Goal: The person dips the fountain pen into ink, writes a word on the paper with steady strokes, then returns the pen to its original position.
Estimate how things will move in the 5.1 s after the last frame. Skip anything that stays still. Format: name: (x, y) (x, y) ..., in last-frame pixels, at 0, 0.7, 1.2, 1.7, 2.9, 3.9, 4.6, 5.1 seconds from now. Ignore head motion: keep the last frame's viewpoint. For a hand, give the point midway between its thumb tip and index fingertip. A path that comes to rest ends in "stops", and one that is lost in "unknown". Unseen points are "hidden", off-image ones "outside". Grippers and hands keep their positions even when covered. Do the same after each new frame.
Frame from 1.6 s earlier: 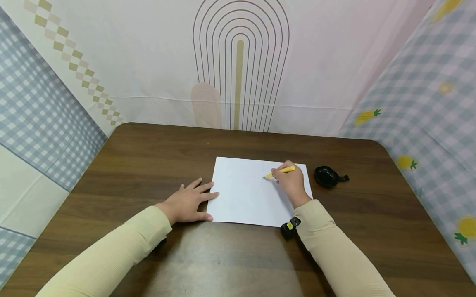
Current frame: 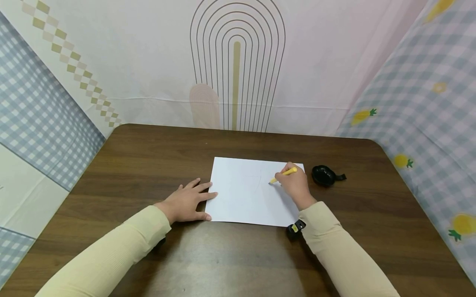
yellow pen: (283, 176) (288, 179) (291, 181) (295, 183) (301, 187) (305, 185) (308, 182) (318, 180)
right hand: (281, 176) (286, 179) (289, 182) (292, 184) (298, 187) (300, 184) (303, 179) (311, 175)

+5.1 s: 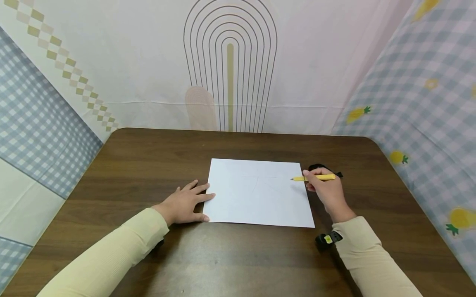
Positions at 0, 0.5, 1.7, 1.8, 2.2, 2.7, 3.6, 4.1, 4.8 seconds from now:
yellow pen: (314, 178) (321, 176) (334, 174) (334, 175) (337, 175) (345, 177) (344, 177) (344, 179) (341, 182)
right hand: (307, 174) (318, 170) (335, 173) (336, 173) (337, 175) (344, 177) (344, 178) (344, 179) (342, 184)

